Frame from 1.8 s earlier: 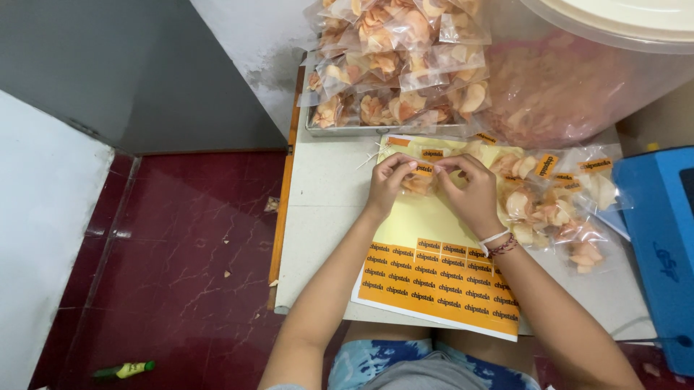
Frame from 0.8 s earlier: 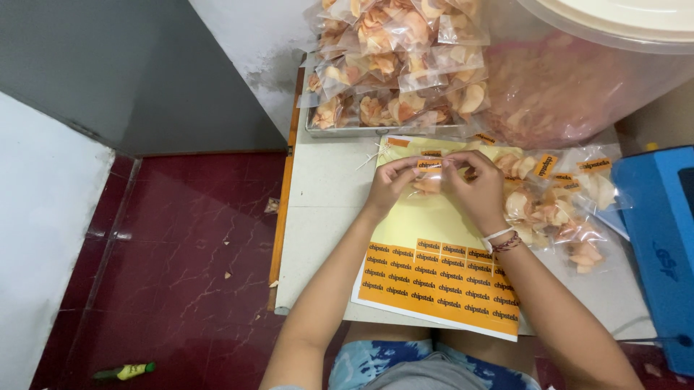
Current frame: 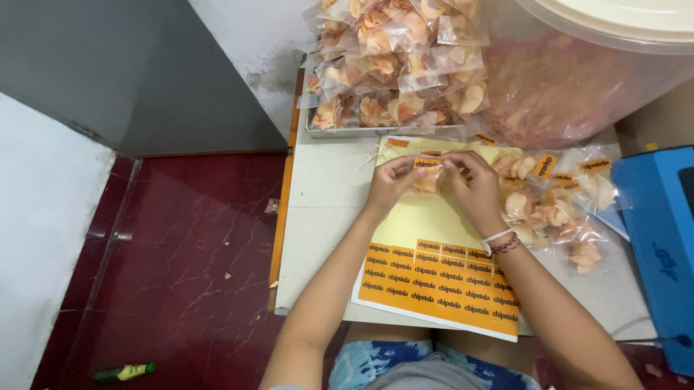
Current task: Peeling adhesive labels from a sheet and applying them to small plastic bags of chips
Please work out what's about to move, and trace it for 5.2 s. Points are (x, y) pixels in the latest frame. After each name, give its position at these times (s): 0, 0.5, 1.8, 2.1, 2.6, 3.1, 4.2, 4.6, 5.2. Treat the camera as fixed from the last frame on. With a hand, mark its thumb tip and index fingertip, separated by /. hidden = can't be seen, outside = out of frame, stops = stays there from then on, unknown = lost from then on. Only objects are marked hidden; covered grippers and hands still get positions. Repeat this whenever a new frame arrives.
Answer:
small labeled bag of chips: (427, 175) (426, 176) (536, 143) (557, 145) hidden hidden hidden hidden hidden
small labeled bag of chips: (432, 153) (432, 153) (432, 153) (432, 153) (447, 169) (447, 163) (513, 142) (590, 149) hidden
left hand: (426, 171)/(423, 157) (425, 170)/(424, 158) (418, 172)/(423, 161) (433, 182)/(432, 170) (437, 185)/(437, 170) (434, 178)/(430, 159) (426, 188)/(424, 182) (435, 195)/(438, 185) (437, 202)/(443, 180)
right hand: (445, 165)/(442, 160) (433, 170)/(440, 158) (563, 133)/(566, 119) (575, 149)/(582, 123) (553, 151)/(581, 126) (450, 161)/(457, 142) (514, 155)/(516, 139) (612, 152)/(628, 131) (442, 201)/(456, 168)

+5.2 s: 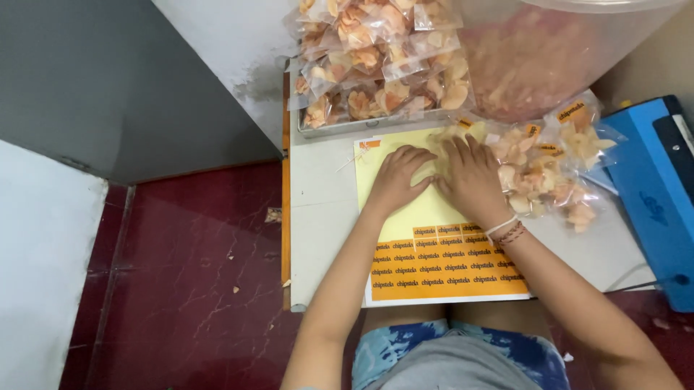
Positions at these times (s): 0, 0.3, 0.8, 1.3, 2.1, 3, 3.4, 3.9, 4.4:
small labeled bag of orange chips: (467, 167) (466, 168) (465, 171) (544, 139) hidden hidden hidden hidden hidden
small labeled clear bag of chips: (457, 131) (453, 150) (454, 163) (504, 137) (486, 145) stops
labeled bag of pale chips: (520, 202) (520, 202) (520, 202) (520, 202) (520, 202) (520, 202) (520, 202) (520, 202) (510, 214)
right hand: (437, 177)/(446, 144) (451, 182)/(449, 163) (455, 187)/(445, 170) (538, 148)/(534, 136) (465, 216)/(477, 175) (558, 146)/(576, 120) (581, 177)/(590, 162) (549, 247)/(539, 239) (513, 227)/(509, 215)

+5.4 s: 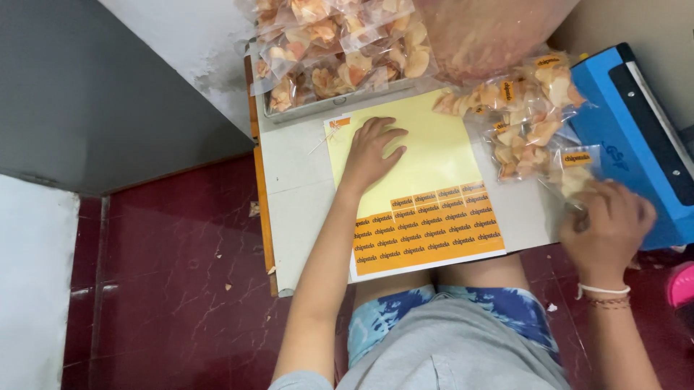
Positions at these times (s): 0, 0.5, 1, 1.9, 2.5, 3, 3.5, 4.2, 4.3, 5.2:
labeled bag of pale chips: (575, 174) (586, 188) (591, 197) stops
left hand: (403, 148)/(406, 134) (402, 148)/(406, 135) (400, 147)/(403, 134) (393, 134)/(400, 132) (372, 136)/(397, 125) stops
right hand: (583, 213)/(579, 202) (578, 210)/(576, 196) (502, 204)/(498, 193) (394, 191)/(385, 191) (393, 191)/(388, 195) (393, 191)/(388, 194) (394, 193)/(393, 196) (397, 191)/(390, 196) (398, 190)/(390, 194) (403, 185)/(383, 192)

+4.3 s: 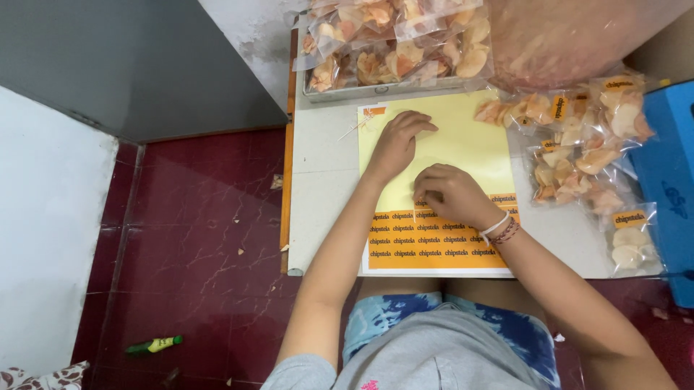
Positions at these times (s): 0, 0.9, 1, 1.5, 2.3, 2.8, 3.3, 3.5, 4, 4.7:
right hand: (425, 193)/(417, 196) (431, 189)/(410, 192) (430, 190)/(412, 196) (433, 189)/(413, 198) (435, 198)/(412, 196) (444, 203)/(423, 210) (434, 195)/(409, 205) (439, 197)/(420, 206) (438, 197)/(424, 204) (437, 194)/(412, 193)

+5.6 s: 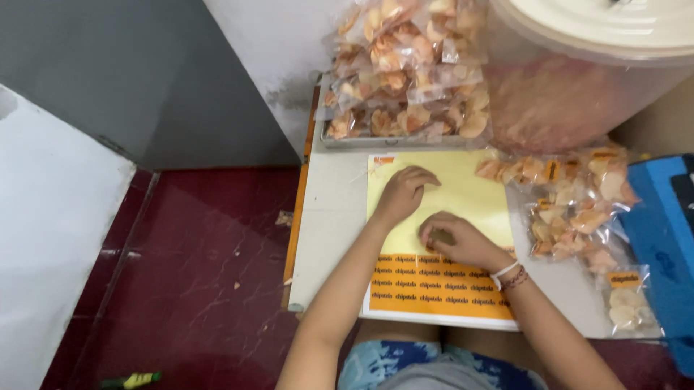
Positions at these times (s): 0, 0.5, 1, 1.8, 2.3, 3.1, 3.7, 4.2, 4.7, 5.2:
orange chipstela label: (440, 237) (436, 203) (445, 201) (472, 151) (494, 110) (456, 3) (553, 86) (506, 145) (505, 148) (508, 138)
small clear bag of orange chips: hidden hidden hidden hidden hidden (435, 33) (470, 98) (446, 163) (460, 167) (454, 172)
left hand: (420, 186)/(437, 187) (420, 184)/(439, 186) (423, 181)/(438, 183) (426, 210)/(423, 213) (403, 157)/(411, 153) (409, 166)/(419, 164) (421, 166)/(412, 148) (438, 171)/(439, 158) (450, 181)/(449, 162) (440, 176)/(442, 168)
right hand: (429, 243)/(419, 241) (450, 206)/(440, 193) (452, 207)/(449, 190) (431, 210)/(450, 178) (458, 144)/(505, 119) (432, 72)/(452, 16) (482, 138)/(571, 114) (460, 188)/(522, 157) (469, 178)/(514, 149) (466, 171)/(516, 138)

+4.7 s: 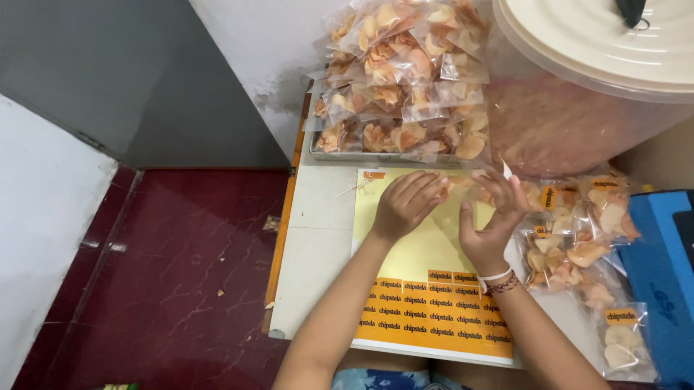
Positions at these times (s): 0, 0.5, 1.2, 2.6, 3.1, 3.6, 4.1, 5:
orange chipstela label: (506, 171) (510, 159) (500, 158) (464, 186) (462, 187) (453, 185) (444, 195) (437, 204)
small clear bag of orange chips: (458, 186) (451, 191) (444, 189) (442, 215) (441, 220) (438, 218) (435, 222) (433, 228)
left hand: (446, 200)/(446, 181) (436, 194)/(439, 186) (428, 188)/(438, 183) (448, 192)/(449, 186) (451, 197)/(450, 194) (415, 189)/(418, 193) (395, 195)/(392, 200) (396, 197)/(398, 189)
right hand: (467, 199)/(517, 173) (463, 190)/(518, 160) (469, 188)/(519, 161) (466, 188)/(481, 176) (462, 191)/(470, 179) (464, 193)/(467, 177) (456, 200)/(453, 183) (448, 204)/(441, 190)

